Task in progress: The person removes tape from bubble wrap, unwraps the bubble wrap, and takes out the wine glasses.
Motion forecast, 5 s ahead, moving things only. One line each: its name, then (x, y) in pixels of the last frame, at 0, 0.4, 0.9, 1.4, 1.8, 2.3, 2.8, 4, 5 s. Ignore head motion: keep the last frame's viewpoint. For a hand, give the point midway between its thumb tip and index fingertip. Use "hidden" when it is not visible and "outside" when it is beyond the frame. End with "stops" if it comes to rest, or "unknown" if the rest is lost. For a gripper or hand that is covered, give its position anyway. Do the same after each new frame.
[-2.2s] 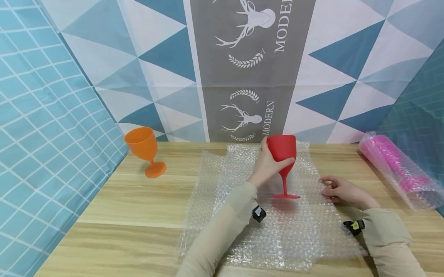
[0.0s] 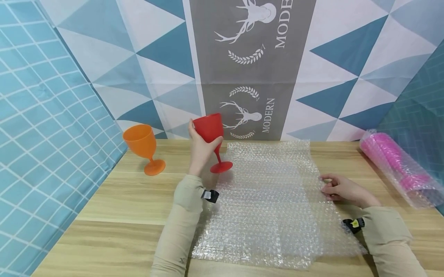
red plastic wine glass: (212, 137) (201, 136) (189, 134) (179, 133) (177, 136) (172, 139) (170, 140) stops
left hand: (201, 127) (191, 127) (179, 127) (169, 127) (166, 130) (163, 133) (160, 134) stops

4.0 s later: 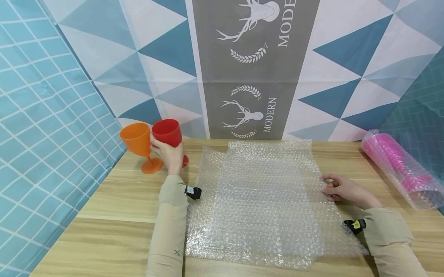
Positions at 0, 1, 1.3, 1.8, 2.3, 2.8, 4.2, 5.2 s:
left hand: (161, 136) (159, 136) (158, 134) (154, 130) (152, 126) (155, 122) (205, 125) (239, 139)
right hand: (320, 186) (320, 186) (320, 186) (320, 185) (326, 183) (340, 172) (372, 154) (406, 152)

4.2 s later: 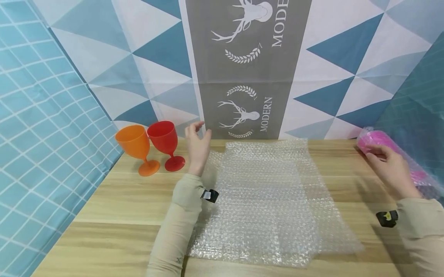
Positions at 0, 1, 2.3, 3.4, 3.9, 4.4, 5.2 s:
pink plastic wine glass: (391, 157) (391, 157) (389, 159) (364, 156) (346, 158) (327, 159) (301, 168)
clear bubble wrap sheet: (400, 163) (400, 163) (392, 167) (368, 164) (351, 167) (332, 169) (307, 181)
left hand: (202, 126) (235, 139) (245, 148) (266, 154) (271, 158) (276, 158) (283, 157)
right hand: (367, 150) (400, 148) (402, 161) (389, 160) unknown

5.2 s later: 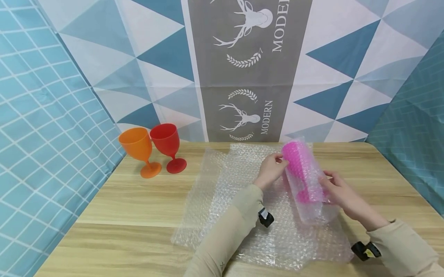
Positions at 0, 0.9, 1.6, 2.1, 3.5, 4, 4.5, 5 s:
pink plastic wine glass: (301, 169) (298, 178) (295, 178) (293, 178) (291, 178) stops
clear bubble wrap sheet: (307, 182) (300, 191) (299, 192) (297, 192) (295, 193) stops
left hand: (284, 159) (293, 158) (290, 158) (285, 159) (279, 158) (278, 156) (278, 156) (275, 154)
right hand: (319, 178) (304, 185) (301, 181) (296, 176) (286, 163) stops

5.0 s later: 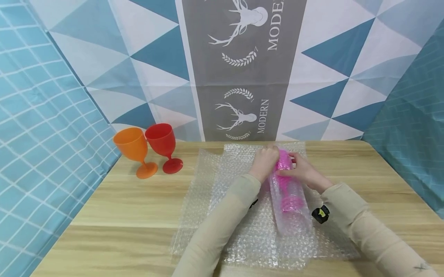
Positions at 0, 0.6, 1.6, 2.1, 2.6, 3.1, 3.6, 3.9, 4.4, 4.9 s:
clear bubble wrap sheet: (289, 192) (288, 191) (286, 191) (284, 191) (282, 191) stops
left hand: (271, 153) (275, 156) (266, 154) (262, 156) (255, 156) (250, 157) (247, 158) (246, 159) (243, 159) (242, 158)
right hand: (280, 163) (281, 163) (282, 162) (277, 162) (275, 166) (275, 166) (278, 166) (277, 166) (286, 164) (291, 163)

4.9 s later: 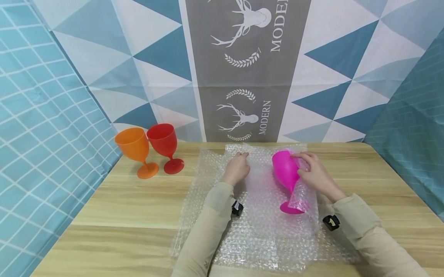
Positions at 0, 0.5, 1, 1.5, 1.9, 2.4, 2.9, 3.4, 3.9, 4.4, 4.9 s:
pink plastic wine glass: (288, 178) (293, 178) (295, 180) (297, 180) (289, 179) stops
clear bubble wrap sheet: (281, 193) (282, 194) (283, 194) (284, 194) (285, 194) (285, 194) (286, 194) (288, 195) (291, 195) stops
right hand: (293, 165) (299, 164) (304, 165) (308, 165) (311, 165) (315, 166) (317, 168) (319, 170) (321, 175) stops

